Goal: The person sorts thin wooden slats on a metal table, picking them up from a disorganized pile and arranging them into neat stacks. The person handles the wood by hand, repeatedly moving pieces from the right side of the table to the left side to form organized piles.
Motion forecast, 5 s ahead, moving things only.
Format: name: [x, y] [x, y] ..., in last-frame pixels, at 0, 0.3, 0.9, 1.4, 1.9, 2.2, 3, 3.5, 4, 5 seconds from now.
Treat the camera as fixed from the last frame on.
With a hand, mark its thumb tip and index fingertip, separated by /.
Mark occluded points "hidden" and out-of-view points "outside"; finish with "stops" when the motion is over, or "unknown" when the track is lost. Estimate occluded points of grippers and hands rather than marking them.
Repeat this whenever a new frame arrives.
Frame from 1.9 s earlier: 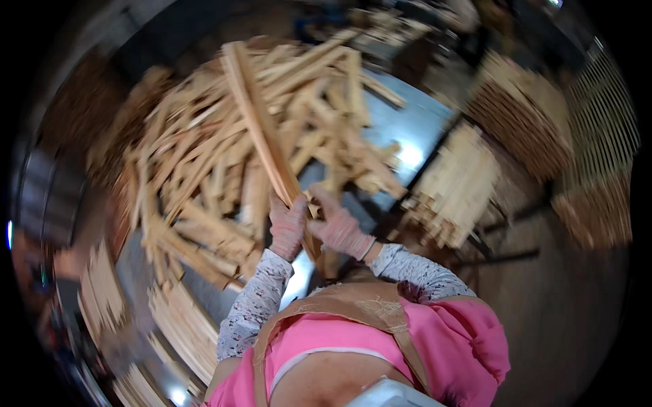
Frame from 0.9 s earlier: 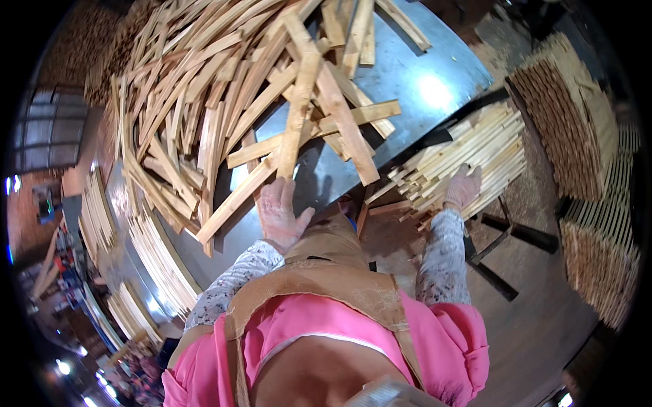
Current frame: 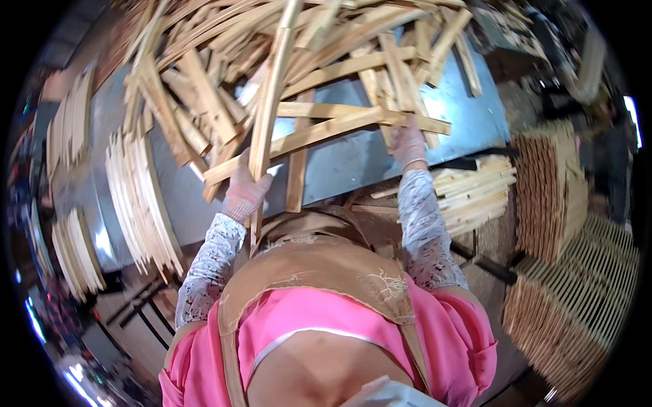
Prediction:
pale wooden slat: [267, 112] [164, 187] [155, 199] [155, 199] hidden hidden hidden hidden hidden hidden
knotted yellow wooden slat: [362, 115] [405, 114] [206, 83] [201, 196] [169, 197] [160, 194] hidden hidden hidden hidden
bundle of aligned wooden slats: [138, 203] [138, 203] [138, 203] [138, 203] [130, 215] [125, 219] [122, 215] [122, 215] [120, 210] [100, 222]
flat wooden slat with dark knots: hidden hidden hidden hidden hidden hidden [138, 189] [132, 194] [146, 155] hidden
left hand: [272, 173]/[256, 148] [188, 224]/[171, 218] [198, 176]/[191, 160] [128, 236]/[127, 236] [121, 244]/[123, 244] [114, 239]/[117, 237] [115, 255]/[111, 255] [125, 248]/[120, 248] [125, 243]/[122, 246] [80, 235]/[71, 229]
right hand: [403, 121]/[399, 127] [457, 118]/[451, 115] [186, 99]/[191, 75] [177, 180]/[187, 174] [141, 191]/[149, 173] [126, 185]/[135, 174] [141, 172]/[148, 160] [164, 217]/[177, 213] [101, 124]/[101, 114] [128, 150]/[131, 140]

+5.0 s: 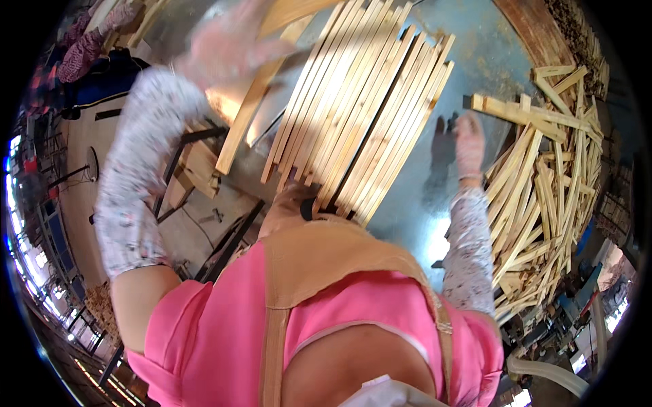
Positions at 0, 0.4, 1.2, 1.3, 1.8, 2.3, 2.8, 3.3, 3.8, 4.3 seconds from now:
bundle of aligned wooden slats: [351, 110] [351, 110] [438, 99] [504, 78] [364, 158] [350, 130] [285, 88] [234, 64] [236, 52] [235, 55]
flat knotted wooden slat: [255, 92] [255, 92] [255, 92] [255, 92] [255, 92] [277, 63] [235, 54] [188, 38] hidden hidden
orange-brown wooden slat: [290, 12] [259, 58] [249, 68] [247, 69] [238, 80] [265, 58] [228, 52] [181, 37] [199, 29] [199, 29]
left hand: [285, 44]/[279, 2] [276, 94]/[256, 76] [395, 0]/outside outside [296, 66]/[335, 76] [273, 109]/[267, 84] [220, 89]/[214, 64] [175, 61]/[172, 41] [217, 97]/[207, 73] [238, 103]/[227, 80]
right hand: [459, 118]/[465, 110] [430, 103]/[442, 107] [529, 99]/[561, 88] [572, 117]/[601, 110] [448, 198]/[462, 164] [388, 180]/[397, 172] [316, 129]/[339, 113] [254, 99]/[287, 83] outside outside

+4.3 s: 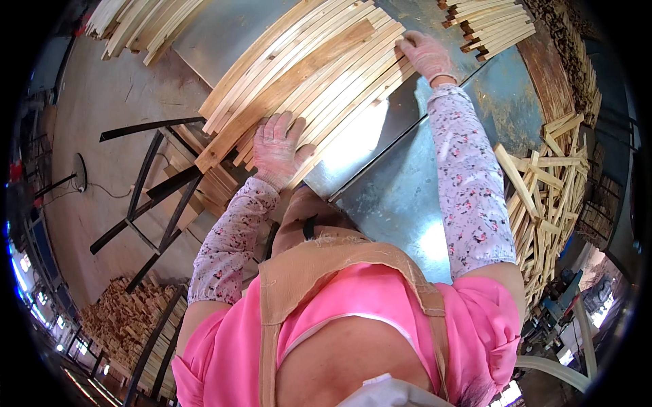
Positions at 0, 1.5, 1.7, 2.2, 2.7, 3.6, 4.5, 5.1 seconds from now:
bundle of aligned wooden slats: [301, 86] [307, 86] [304, 72] stops
wide tan wooden slat: [280, 90] [289, 77] [301, 78] [370, 109] [392, 104] [471, 77] [440, 11] [500, 47]
left hand: [312, 149]/[302, 121] [258, 126]/[243, 100] [284, 130]/[270, 110] [256, 126]/[240, 101] [273, 124]/[263, 92] [297, 114]/[286, 79] [453, 17]/[429, 7] [477, 46]/[476, 28]
right hand: [399, 40]/[407, 37] [325, 140]/[353, 127] [326, 126]/[333, 117] [379, 102]/[359, 104] [386, 114]/[374, 110] [494, 127]/[508, 112] [477, 62]/[478, 65] [515, 98]/[508, 97]

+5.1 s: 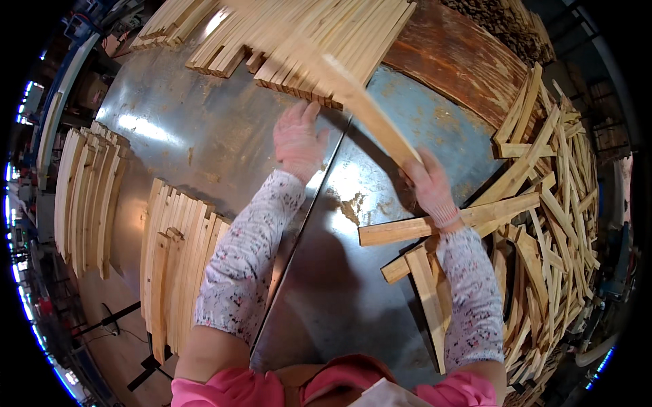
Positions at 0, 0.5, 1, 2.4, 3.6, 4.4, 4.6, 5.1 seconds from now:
wide tan wooden slat: [351, 97] [451, 115] [439, 142] [406, 154] [279, 311] [293, 313] stops
long pale wooden slat: [377, 53] [377, 53] [382, 51] [183, 278] [181, 295] [163, 293] [176, 303] [171, 313]
tan wooden slat: hidden hidden hidden hidden [224, 290] [224, 290] [237, 290] [278, 378]
left hand: [322, 124]/[306, 102] [328, 102]/[326, 89] [362, 104]/[345, 97] [193, 354]/[183, 344] [188, 347]/[169, 328] [171, 341]/[162, 323] [184, 347]/[167, 330] [193, 345]/[175, 333]
right hand: [406, 160]/[402, 160] [459, 191]/[447, 198] [447, 228]/[443, 226] [406, 220]/[409, 224] [270, 367]/[283, 362] [263, 307]/[284, 286] [263, 285]/[281, 261] [322, 375]/[323, 343]

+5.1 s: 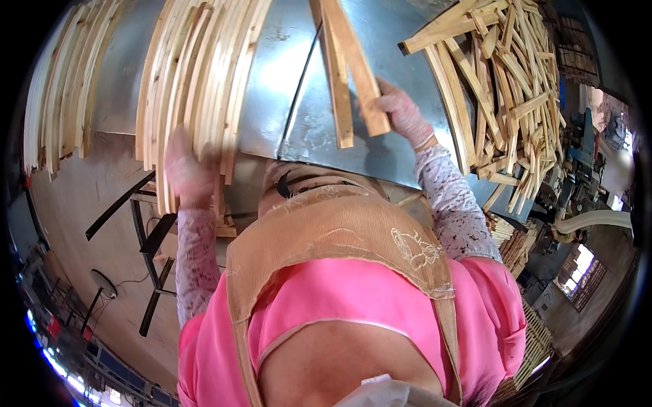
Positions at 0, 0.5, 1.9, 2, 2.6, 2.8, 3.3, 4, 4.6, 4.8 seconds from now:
wide tan wooden slat: [337, 71] [339, 64] [493, 242] [493, 243] hidden hidden hidden hidden hidden hidden
tan wooden slat: [352, 56] [344, 56] [500, 241] [500, 242] hidden hidden hidden hidden hidden hidden
pair of tan wooden slats: hidden hidden hidden hidden [456, 34] [456, 34] [456, 34] [438, 21] [401, 67] [346, 71]
golden wooden slat: hidden hidden hidden hidden hidden hidden [552, 71] [502, 67] [498, 86] [472, 71]
left hand: [206, 143]/[186, 124] [342, 101]/[318, 78] [477, 209]/[468, 197] [477, 208]/[468, 195] [496, 204]/[491, 196] [500, 188]/[497, 179] [461, 153]/[454, 145] [433, 31]/[416, 24] [407, 93]/[385, 87] [350, 128]/[326, 114]
right hand: [372, 101]/[359, 81] [373, 146]/[366, 130] [488, 240]/[480, 242] [488, 239]/[481, 241] [508, 232]/[506, 235] [521, 216]/[524, 207] [519, 65]/[518, 59] [495, 101]/[495, 91] [481, 125]/[469, 113] [461, 129]/[448, 112]

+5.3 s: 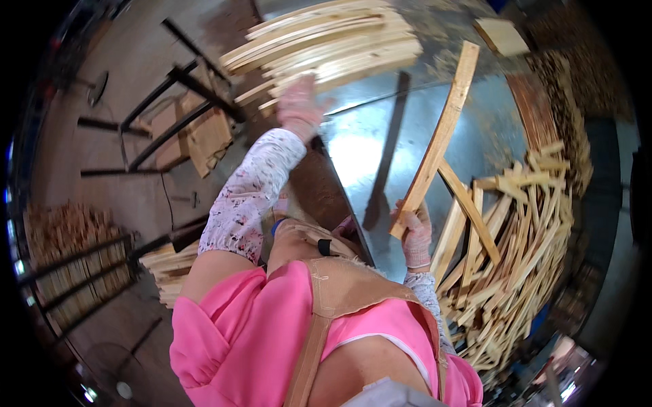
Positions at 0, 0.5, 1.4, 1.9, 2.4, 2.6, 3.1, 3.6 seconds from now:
golden wooden slat: [440, 140] [130, 265] hidden hidden hidden hidden hidden hidden
golden-brown wooden slat: [471, 209] [471, 209] [471, 209] [419, 192] [399, 132] [376, 104] [450, 116] hidden
light wooden slat: hidden hidden hidden [460, 233] [462, 189] [382, 127] hidden hidden
left hand: [330, 98]/[312, 75] [146, 261]/[148, 257] [237, 193]/[235, 189] [431, 206]/[428, 208] [411, 122]/[414, 144] [373, 82]/[386, 113] [449, 163]/[446, 166] [420, 278]/[432, 262]
right hand: [406, 211]/[403, 196] [246, 218]/[236, 203] [457, 225]/[471, 219] [438, 223]/[441, 224] [449, 215]/[464, 213] [372, 139]/[372, 137] [413, 184]/[424, 180] [378, 381]/[379, 380]

